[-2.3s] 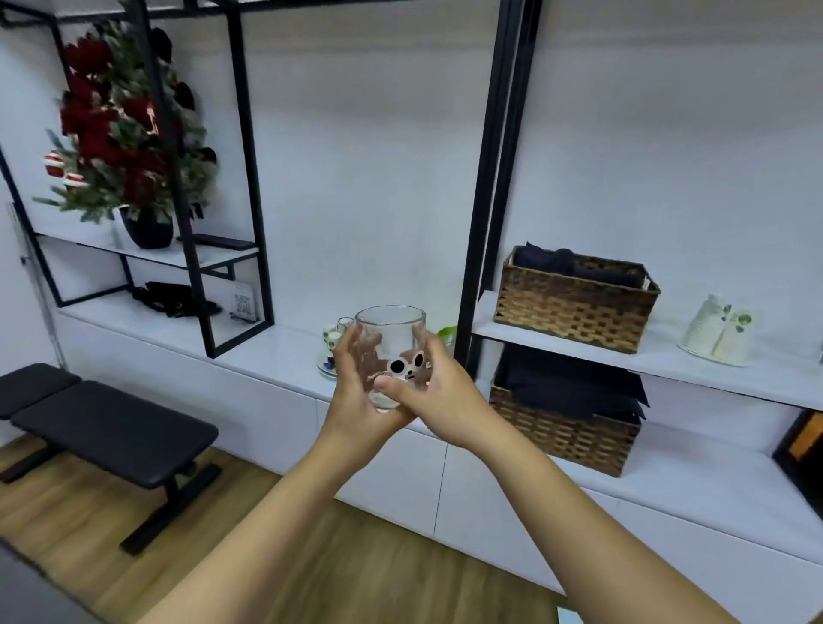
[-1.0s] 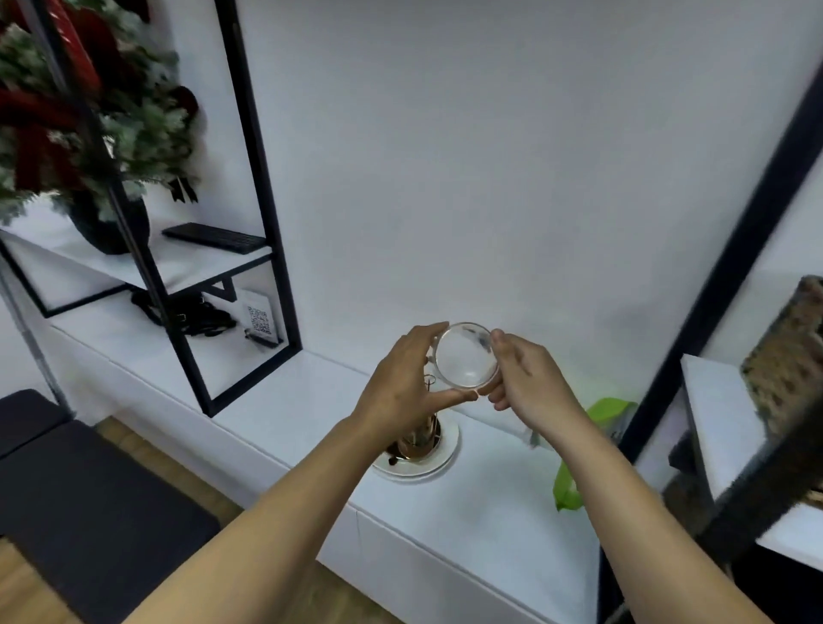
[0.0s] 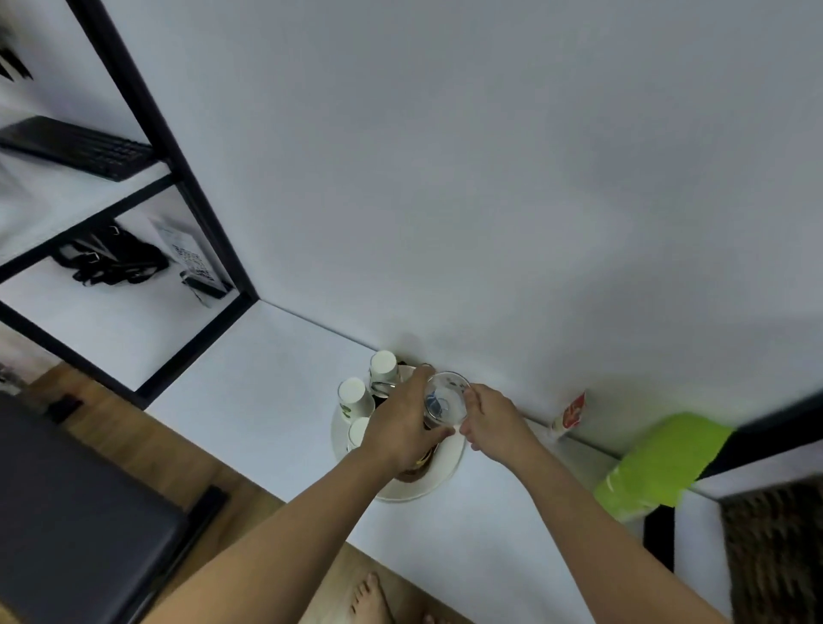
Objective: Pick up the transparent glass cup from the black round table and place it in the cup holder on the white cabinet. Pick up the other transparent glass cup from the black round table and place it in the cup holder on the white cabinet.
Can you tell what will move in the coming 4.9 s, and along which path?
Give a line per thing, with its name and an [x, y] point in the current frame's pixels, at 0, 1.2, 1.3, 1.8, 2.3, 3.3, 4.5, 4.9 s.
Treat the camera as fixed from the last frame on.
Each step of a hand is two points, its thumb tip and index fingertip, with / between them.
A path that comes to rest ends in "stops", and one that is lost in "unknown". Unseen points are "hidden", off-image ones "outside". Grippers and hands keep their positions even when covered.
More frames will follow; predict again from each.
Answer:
clear glass cup with cartoon print: [445, 399] [442, 422] [442, 422] [445, 428] [443, 436] hidden hidden hidden
left hand: [454, 428]/[435, 374] [428, 429]/[429, 395] [428, 428]/[425, 401] [428, 425]/[425, 421] [417, 366]/[413, 362] unknown
right hand: [467, 386]/[460, 408] [460, 423]/[455, 433] [454, 421]/[455, 422] [457, 425]/[463, 441] [432, 374]/[432, 367] unknown

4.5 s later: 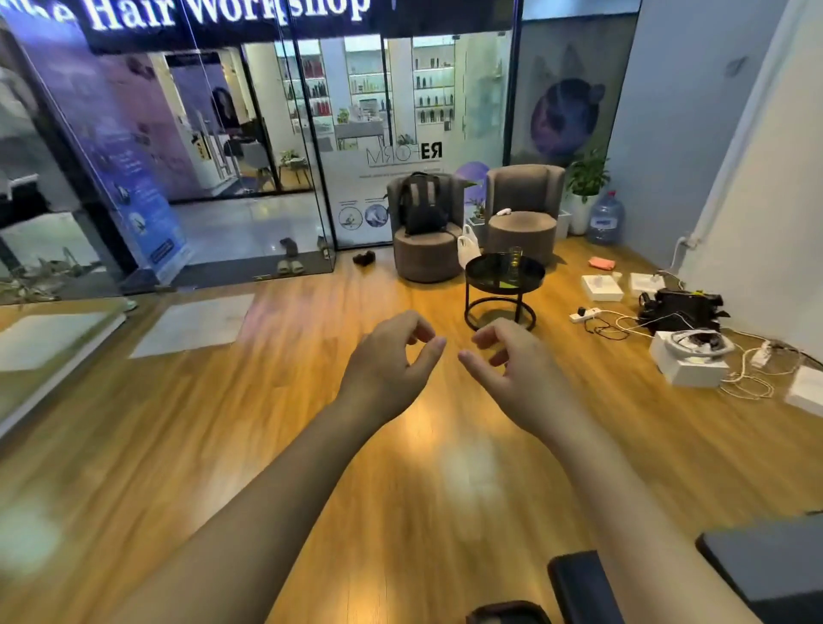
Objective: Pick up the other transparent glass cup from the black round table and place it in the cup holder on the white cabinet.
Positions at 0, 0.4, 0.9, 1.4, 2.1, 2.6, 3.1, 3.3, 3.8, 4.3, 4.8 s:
amber-tinted ridged glass cup: [514, 260] [514, 260] [514, 260] [514, 260] [514, 260] [514, 260] [514, 260] [514, 260] [516, 257] [537, 199] [563, 125]
left hand: [442, 337]/[434, 342] [422, 294]/[419, 282] [426, 242]/[426, 220] [462, 205]/[462, 190] [495, 199]/[493, 189] [507, 218]/[506, 211] [511, 250]/[509, 245] [513, 256]/[510, 250] [517, 256]/[516, 253] [537, 204]/[536, 196] [563, 135]/[561, 123]
right hand: [458, 351]/[470, 341] [431, 300]/[443, 283] [439, 242]/[453, 225] [469, 199]/[481, 189] [504, 185]/[513, 178] [511, 205]/[520, 200] [512, 243]/[524, 238] [511, 250]/[526, 246] [509, 252]/[522, 249] [527, 191]/[542, 191] [549, 122]/[567, 115]

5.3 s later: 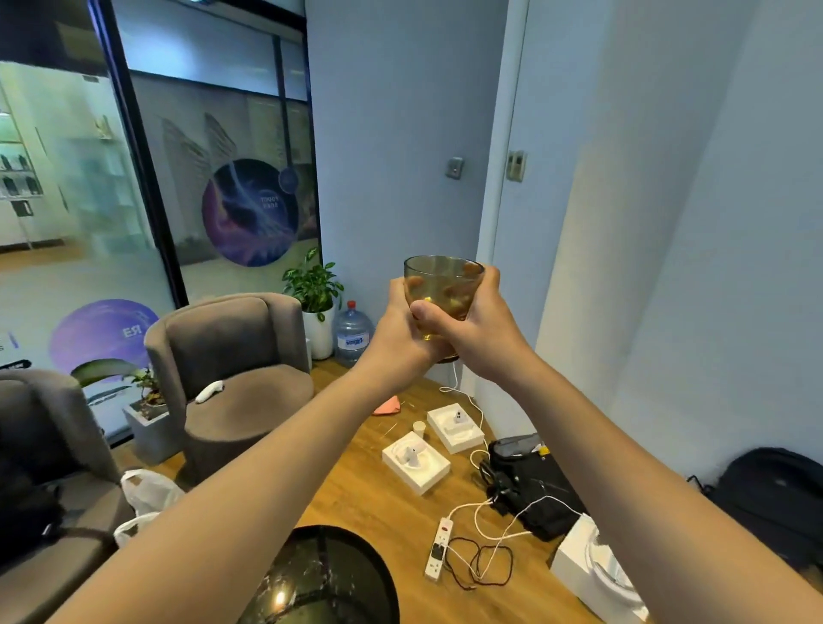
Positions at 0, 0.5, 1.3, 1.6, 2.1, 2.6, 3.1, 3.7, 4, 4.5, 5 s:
amber-tinted ridged glass cup: [442, 296] [504, 321] hidden hidden hidden hidden hidden hidden hidden hidden hidden
left hand: [461, 341]/[429, 283] [520, 375]/[486, 298] unknown
right hand: [414, 305]/[458, 263] [457, 334]/[529, 279] unknown

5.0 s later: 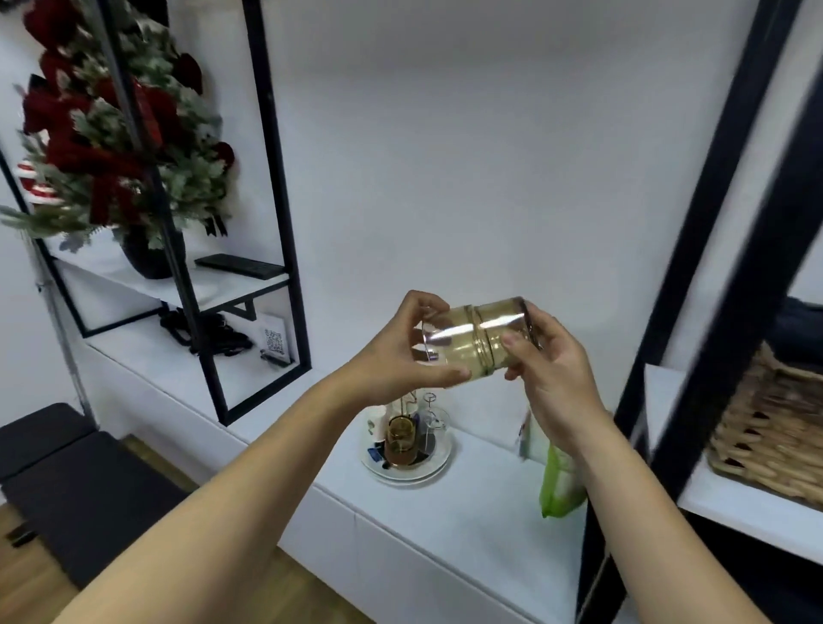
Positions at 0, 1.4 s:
amber-tinted ridged glass cup: [475, 340] [428, 372]
left hand: [466, 372]/[450, 312] [418, 370]/[427, 363]
right hand: [496, 335]/[512, 305] [421, 377]/[431, 361]

